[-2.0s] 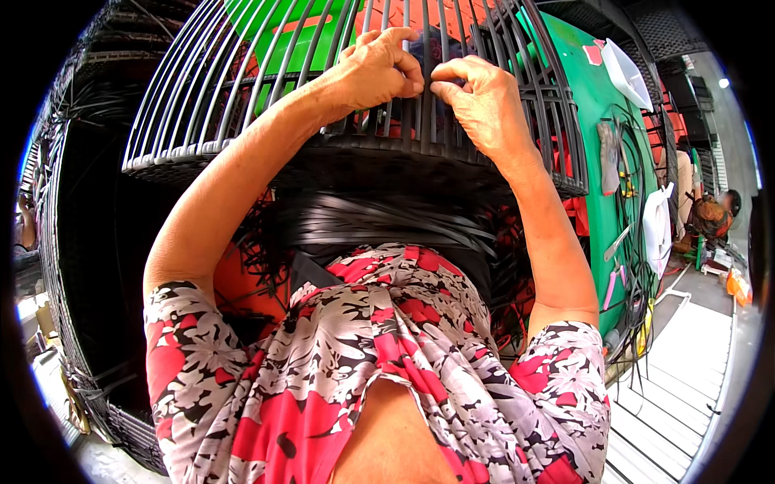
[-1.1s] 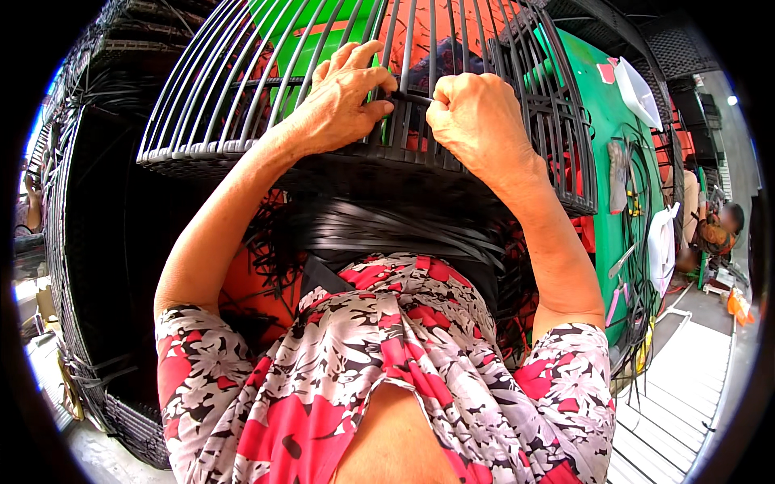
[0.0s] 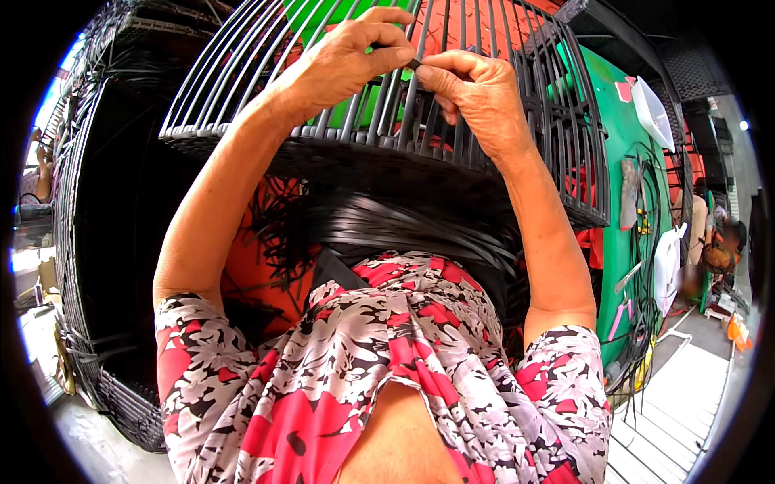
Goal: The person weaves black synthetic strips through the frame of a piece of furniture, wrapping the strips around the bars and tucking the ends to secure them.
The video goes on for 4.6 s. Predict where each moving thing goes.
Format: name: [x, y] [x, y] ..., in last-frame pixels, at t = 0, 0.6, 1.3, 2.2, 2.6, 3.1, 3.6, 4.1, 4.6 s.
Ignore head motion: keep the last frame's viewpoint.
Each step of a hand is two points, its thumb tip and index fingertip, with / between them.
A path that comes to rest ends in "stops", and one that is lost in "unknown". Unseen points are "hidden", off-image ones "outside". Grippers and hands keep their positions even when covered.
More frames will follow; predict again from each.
pair of black synthetic strips: [414, 65] [401, 94] [414, 87] [396, 96] [365, 71] [379, 85] [368, 99] [366, 85] [341, 79]
left hand: [410, 59]/[411, 53] [370, 101]/[380, 78] [383, 101]/[389, 72] [380, 100]/[382, 90] [355, 76]/[355, 69] [353, 97]/[369, 79] [350, 98]/[359, 84] [357, 94]/[360, 86] [308, 91]/[318, 78]
right hand: [425, 72]/[418, 75] [421, 100]/[414, 99] [428, 96]/[418, 93] [406, 97]/[410, 98] [377, 68]/[374, 62] [397, 76]/[401, 79] [382, 88]/[385, 88] [375, 83]/[375, 77] [354, 75]/[359, 76]

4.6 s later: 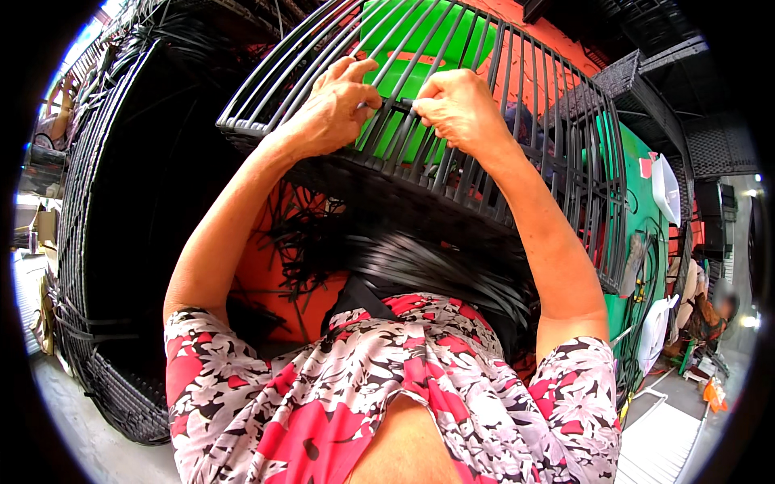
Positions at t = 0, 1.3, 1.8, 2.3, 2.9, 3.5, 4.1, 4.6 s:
black barred wicker furniture frame: [448, 139] [448, 139] [448, 139] [448, 139] [448, 139] [448, 139] [424, 108] [460, 116]
pair of black synthetic strips: [400, 106] [348, 75] [343, 80] [350, 77] [344, 73] [333, 74] [354, 84] [410, 90]
left hand: [364, 110]/[376, 99] [335, 69]/[327, 68] [329, 96]/[323, 66] [334, 81]/[330, 79] [322, 78]/[340, 79] [318, 77]/[320, 78] [260, 79]/[248, 82] [258, 68]/[256, 75]
right hand: [415, 107]/[419, 109] [354, 69]/[349, 65] [355, 74]/[361, 81] [351, 67]/[358, 81] [339, 77]/[341, 77] [331, 73]/[335, 74] [502, 94]/[507, 62] [606, 215]/[625, 216]

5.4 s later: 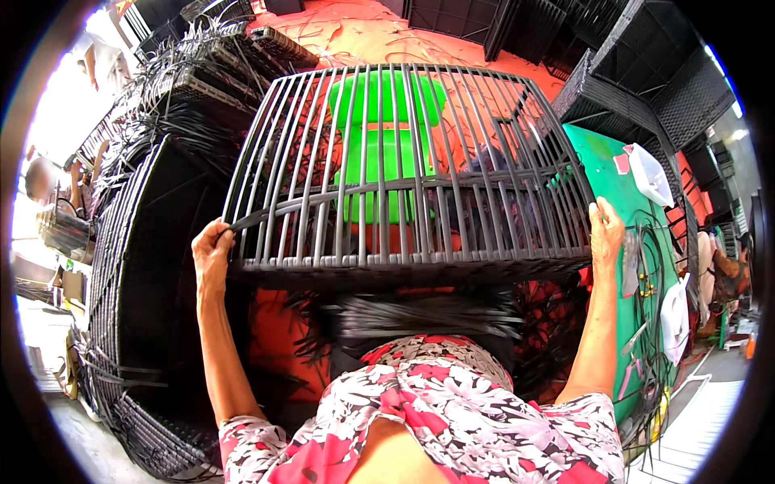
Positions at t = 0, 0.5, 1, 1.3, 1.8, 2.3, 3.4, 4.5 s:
black barred wicker furniture frame: [406, 175] [392, 183] [362, 184] stops
pair of black synthetic strips: [375, 186] [335, 197] [218, 231] [199, 230] [238, 206] [243, 206] [258, 196] [227, 201]
left hand: [231, 231]/[232, 226] [233, 241]/[232, 243] [199, 235]/[193, 232] [185, 235]/[180, 228] [221, 230]/[228, 220] [235, 230]/[242, 217] [250, 201]/[253, 206] [225, 221]/[237, 225]
right hand: [593, 204]/[600, 197] [578, 202]/[584, 194] [250, 187]/[238, 172] [209, 228]/[212, 224] [242, 206]/[254, 213] [248, 204]/[264, 210] [259, 197]/[274, 192] [227, 201]/[238, 197]

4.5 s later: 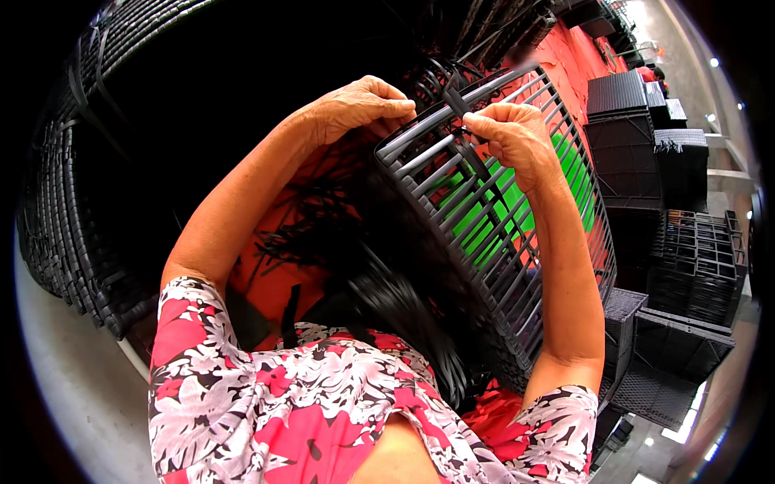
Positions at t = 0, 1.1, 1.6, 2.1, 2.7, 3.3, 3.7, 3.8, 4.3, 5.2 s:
pair of black synthetic strips: [460, 113] [421, 113] [423, 118] [423, 112] [417, 110] [454, 117] [491, 148] [492, 151] [497, 152] [480, 150]
left hand: [417, 110]/[414, 122] [388, 145]/[395, 129] [380, 158]/[394, 152] [387, 170]/[398, 142] [371, 180]/[387, 144] [419, 136]/[425, 117] [424, 127]/[442, 104] [426, 120]/[440, 103] [427, 124]/[428, 128] [392, 99]/[402, 119]
right hand: [463, 115]/[471, 127] [430, 107]/[439, 115] [435, 112]/[440, 120] [435, 107]/[440, 119] [431, 109]/[440, 124] [465, 123]/[470, 123] [461, 119]/[472, 105] [452, 121]/[464, 109] [430, 117]/[448, 118] [508, 177]/[508, 168]

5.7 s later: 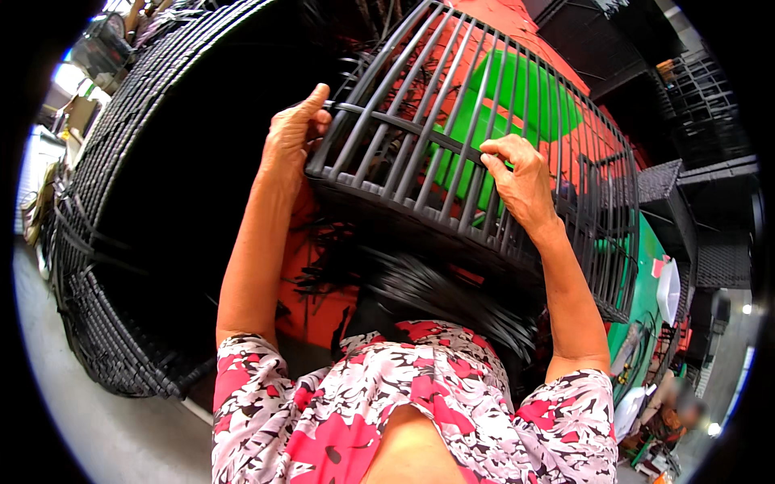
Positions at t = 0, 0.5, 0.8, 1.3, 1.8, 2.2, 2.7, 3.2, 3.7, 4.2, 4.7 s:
black barred wicker furniture frame: [490, 157] [485, 157] [497, 174] [529, 200] [528, 197] [528, 197] [528, 197] [532, 198] [555, 214] [542, 203] [556, 217]
pair of black synthetic strips: [436, 138] [436, 141] [448, 152] [457, 166] [486, 182] [493, 185] [534, 206] [535, 205] [552, 218] [529, 200] [541, 210]
left hand: [327, 90]/[324, 119] [321, 93]/[320, 100] [292, 96]/[291, 104] [310, 87]/[316, 98] [222, 83]/[220, 92] [236, 91]/[216, 92] [514, 201]/[526, 197] [497, 202]/[511, 201] [549, 253]/[564, 241] [558, 262]/[573, 250] [573, 275]/[581, 266]
right hand: [488, 156]/[487, 150] [483, 167]/[484, 151] [464, 218]/[485, 184] [462, 228]/[485, 192] [569, 242]/[575, 231] [584, 253]/[585, 249] [577, 259]/[582, 259] [573, 250]/[577, 248] [562, 288]/[570, 278] [599, 267]/[600, 265] [602, 313]/[603, 303]

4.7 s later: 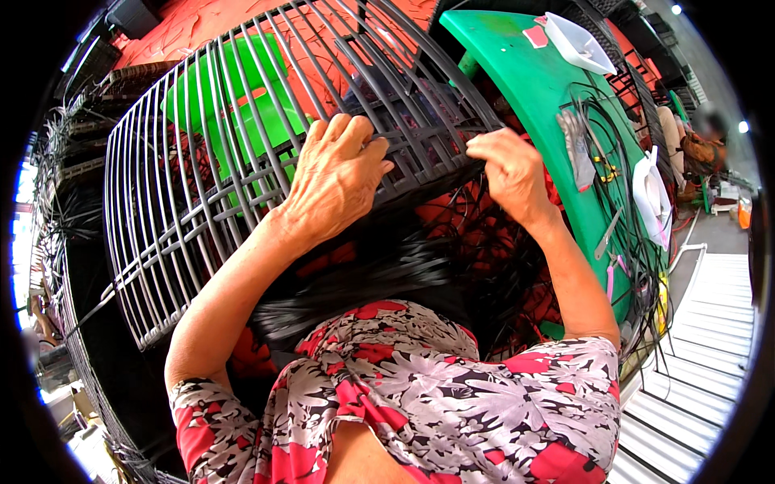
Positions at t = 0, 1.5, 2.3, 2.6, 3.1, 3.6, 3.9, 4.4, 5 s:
pair of black synthetic strips: [279, 167] [276, 171] [273, 173] [272, 176] [273, 175] [268, 177] [270, 177] [275, 174] [278, 184]
left hand: [385, 169]/[381, 152] [451, 138]/[450, 124] [448, 125]/[452, 113] [449, 121]/[451, 115] [453, 125]/[456, 119] [453, 136]/[455, 125] [441, 150]/[443, 126] [442, 145]/[442, 130] [444, 145]/[443, 127]
right hand: [487, 153]/[474, 143] [491, 137]/[484, 126] [488, 134]/[487, 125] [488, 144]/[487, 135] [495, 147]/[494, 141] [490, 114]/[484, 109] [495, 118]/[491, 110] [547, 153]/[551, 161] [619, 23]/[629, 31]

